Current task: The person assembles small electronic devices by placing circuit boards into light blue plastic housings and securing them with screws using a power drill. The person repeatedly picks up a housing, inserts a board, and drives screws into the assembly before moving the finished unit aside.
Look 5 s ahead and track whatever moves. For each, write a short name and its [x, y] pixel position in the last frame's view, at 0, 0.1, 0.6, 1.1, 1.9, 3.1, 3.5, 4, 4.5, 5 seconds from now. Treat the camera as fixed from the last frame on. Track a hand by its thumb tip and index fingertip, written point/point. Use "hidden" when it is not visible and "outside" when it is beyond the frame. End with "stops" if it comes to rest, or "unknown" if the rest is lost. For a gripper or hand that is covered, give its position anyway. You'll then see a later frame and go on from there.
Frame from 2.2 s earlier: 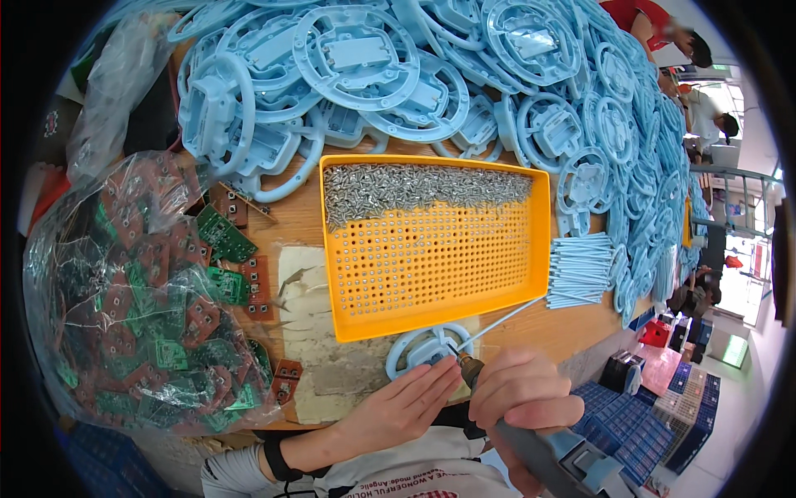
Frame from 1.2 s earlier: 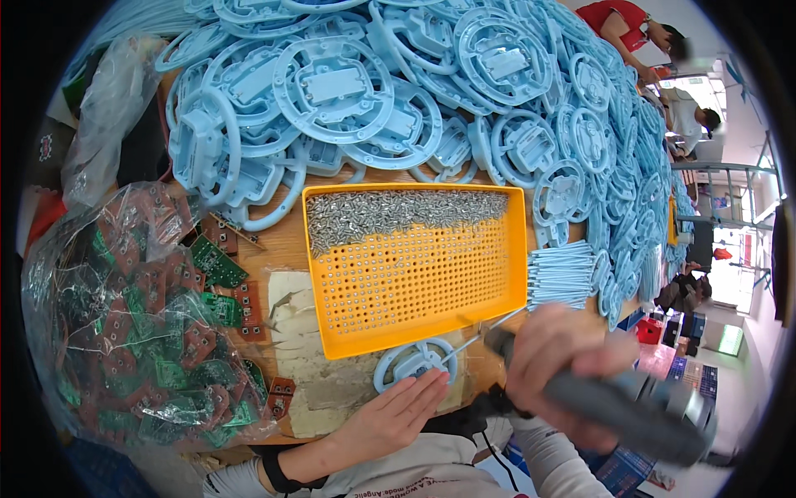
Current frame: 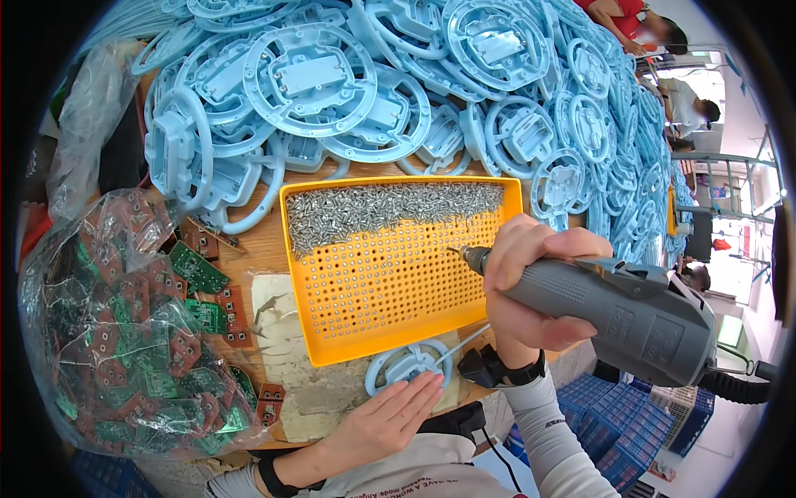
grey electric screwdriver: [603, 309] [601, 307] [619, 340] [571, 467] [540, 473] [618, 294] [613, 298] [613, 400] [514, 476] [486, 492]
left hand: [413, 414]/[431, 388] [412, 414]/[431, 388] [417, 413]/[431, 387] [420, 410]/[426, 378] [422, 412]/[427, 379] [415, 411]/[423, 381] [414, 411]/[424, 380] [418, 410]/[428, 377] [412, 416]/[423, 394] [413, 417]/[421, 403]
right hand: [593, 363]/[555, 242] [591, 357]/[549, 237] [605, 403]/[602, 272] outside/[541, 438] [484, 454]/[480, 446] [612, 325]/[581, 232] [596, 328]/[566, 233] [626, 459]/[614, 364] outside/[463, 436] outside/[418, 443]

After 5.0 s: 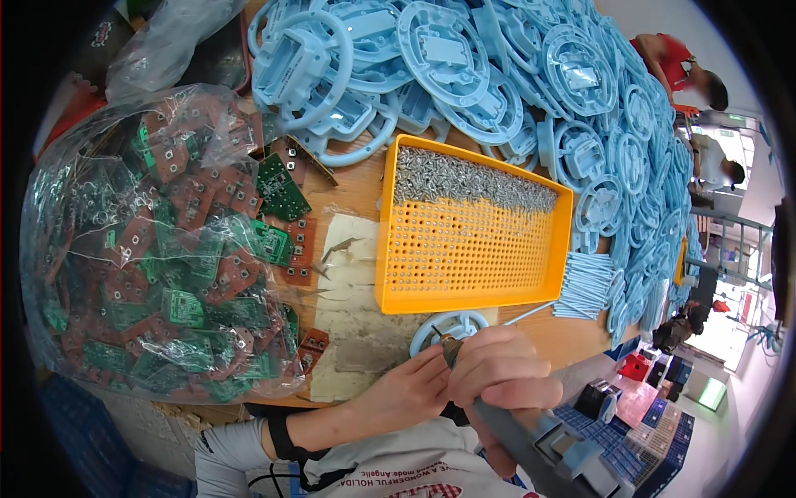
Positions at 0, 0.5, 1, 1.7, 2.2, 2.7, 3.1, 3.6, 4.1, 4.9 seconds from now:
grey electric screwdriver: [545, 446] [588, 436] [652, 303] [644, 287] [645, 365] [529, 469] [500, 479] [527, 467] [598, 452] [647, 289]
left hand: [437, 394]/[447, 381] [439, 394]/[454, 376] [444, 391]/[460, 357] [442, 389]/[460, 356] [448, 394]/[462, 359] [465, 406]/[479, 358] [461, 407]/[480, 361] [462, 407]/[483, 370] [454, 399]/[468, 361] [447, 392]/[464, 361]
right hand: [489, 477]/[492, 392] [542, 474]/[526, 398] [654, 330]/[638, 255] [640, 300]/[617, 235] [656, 413]/[648, 332] [476, 452]/[472, 446] outside/[458, 449] [484, 477]/[467, 440] [562, 462]/[541, 440] [645, 304]/[628, 237]

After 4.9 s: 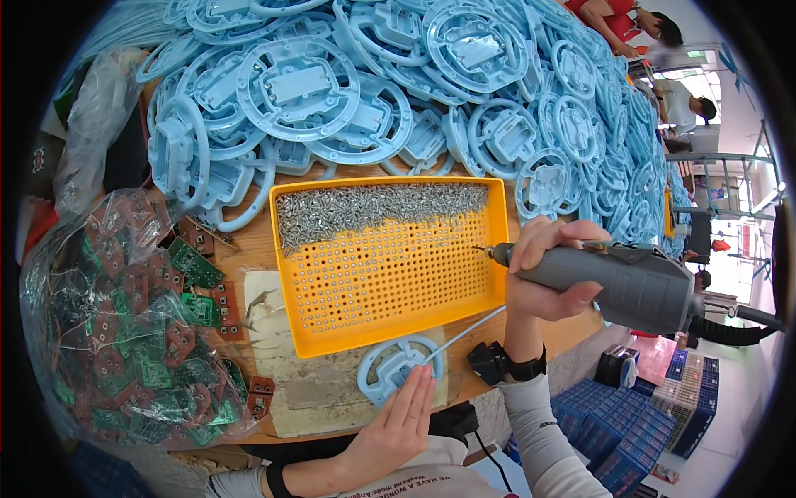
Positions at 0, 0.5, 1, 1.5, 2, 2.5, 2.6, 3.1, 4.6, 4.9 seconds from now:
grey electric screwdriver: [601, 280] [623, 326] outside outside [504, 488] [629, 371] [625, 326] [604, 270] [527, 468] [510, 472]
light blue wheel housing with attached rod: [400, 371] [403, 366] [404, 365] [406, 364] [407, 363] [405, 368] [403, 367] [400, 368] [384, 368] [385, 370]
left hand: [411, 414]/[423, 381] [411, 412]/[427, 378] [412, 410]/[436, 376] [410, 412]/[442, 376] [415, 411]/[443, 376] [415, 410]/[440, 379] [414, 410]/[437, 378] [411, 410]/[436, 382] [422, 392]/[429, 356] [422, 392]/[429, 356]
right hand: [598, 301]/[569, 220] [625, 367]/[612, 271] [494, 489]/[469, 473] [453, 494]/[449, 472] [451, 476]/[448, 466] [632, 416]/[606, 334] [633, 366]/[605, 277] [595, 288]/[553, 211] [486, 497]/[470, 415] [467, 495]/[459, 418]

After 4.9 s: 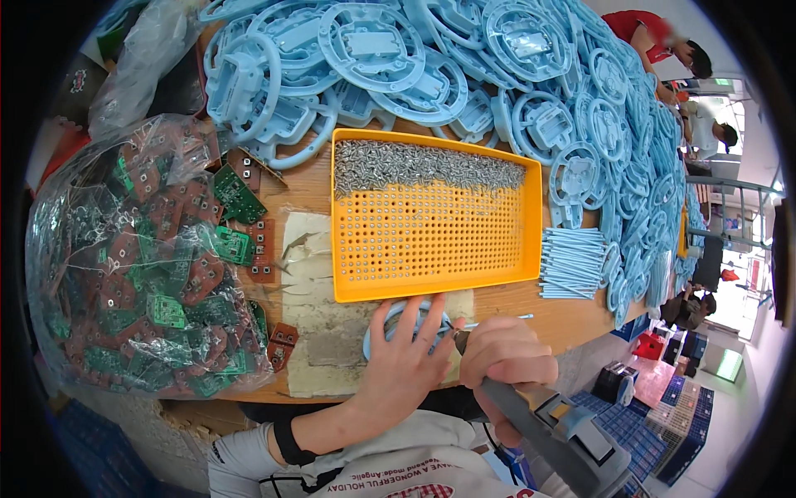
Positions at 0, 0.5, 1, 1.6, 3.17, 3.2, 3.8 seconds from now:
grey electric screwdriver: [550, 423] [596, 368] [554, 312] stops
light blue wheel housing: [243, 86] [243, 86] [243, 86] [233, 96] [377, 353] [379, 353] [383, 354]
thin light blue plastic rod: hidden hidden hidden hidden [491, 340] [492, 340] [474, 341]
left hand: [443, 363]/[455, 324] [439, 361]/[448, 326] [236, 468]/[215, 434] [228, 120]/[261, 46] [390, 379]/[359, 321] [392, 380]/[361, 320] [400, 379]/[384, 327]
right hand: [494, 459]/[497, 371] [568, 397]/[522, 315] [524, 286]/[539, 254] [542, 297]/[549, 291] [434, 356]/[421, 346] [433, 356]/[421, 347] [428, 359]/[412, 343]

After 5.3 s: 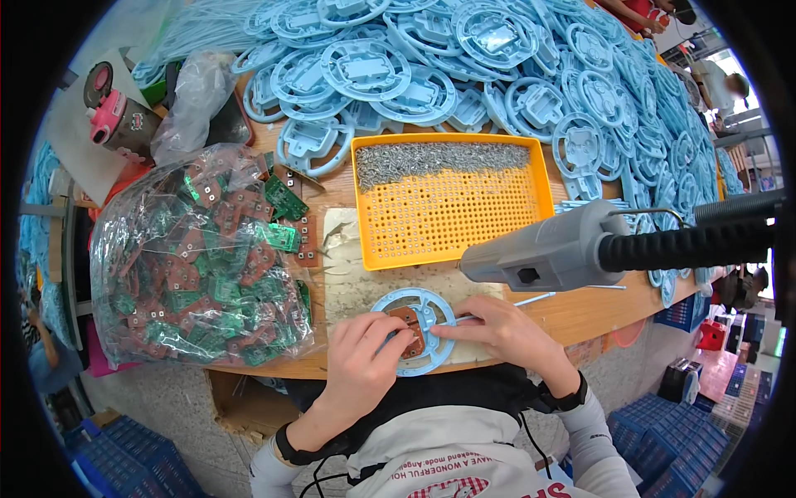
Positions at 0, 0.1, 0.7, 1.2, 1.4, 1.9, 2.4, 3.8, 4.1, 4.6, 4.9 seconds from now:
grey electric screwdriver: [547, 253] [547, 253] [547, 253] [547, 253] [547, 253] [547, 253] [593, 279] [608, 218] [626, 221] [620, 186] [616, 183]
light blue wheel housing: [412, 331] [412, 331] [413, 330] [440, 311] [441, 312] [441, 313] [439, 317] stops
brown circuit board: [405, 332] [406, 332] [408, 332] [435, 312] [435, 312] [436, 313] [435, 315] stops
thin light blue plastic rod: [498, 310] [499, 311] [497, 308] [500, 290] [500, 291] [488, 296] [499, 293] [512, 287] stops
left hand: [398, 348]/[404, 337] [401, 349]/[409, 335] [416, 360]/[412, 332] [444, 338]/[440, 308] [445, 339]/[440, 309] [443, 340]/[440, 312] [444, 342]/[439, 314] [438, 348]/[432, 320] stops
right hand: [470, 336]/[434, 330] [470, 336]/[434, 330] [471, 338]/[434, 329] [494, 309]/[461, 306] [496, 312]/[464, 306] [526, 315]/[528, 264] [556, 284]/[563, 236] [581, 240]/[574, 177] [631, 273]/[610, 179] [625, 201]/[595, 145] [611, 196]/[590, 146]

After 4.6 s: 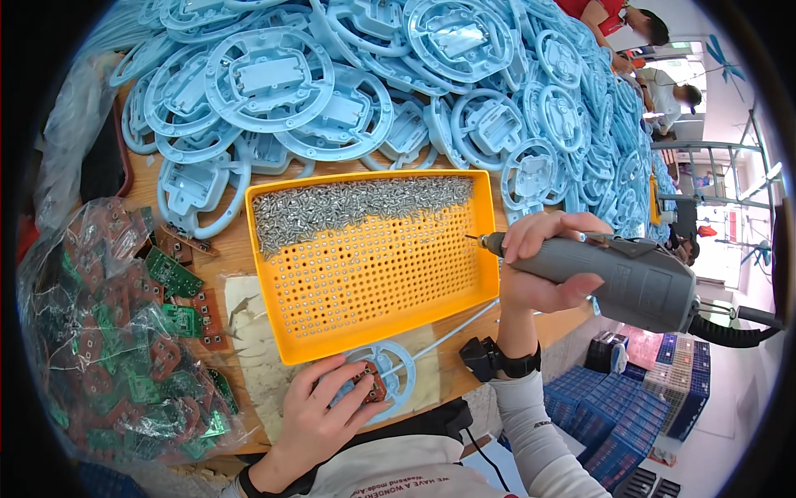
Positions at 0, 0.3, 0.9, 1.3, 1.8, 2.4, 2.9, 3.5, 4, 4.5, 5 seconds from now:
grey electric screwdriver: [597, 271] [594, 270] [591, 267] [615, 338] [512, 479] [486, 487] [607, 376] [599, 256] [611, 269] outside outside
right hand: [600, 293]/[571, 205] [588, 290]/[564, 204] [574, 285]/[550, 200] [629, 389]/[617, 277] outside/[466, 447] [435, 471]/[432, 454] [606, 431]/[590, 329] [599, 272]/[561, 195] [614, 300]/[583, 204] outside/[461, 477] [434, 488]/[434, 475]

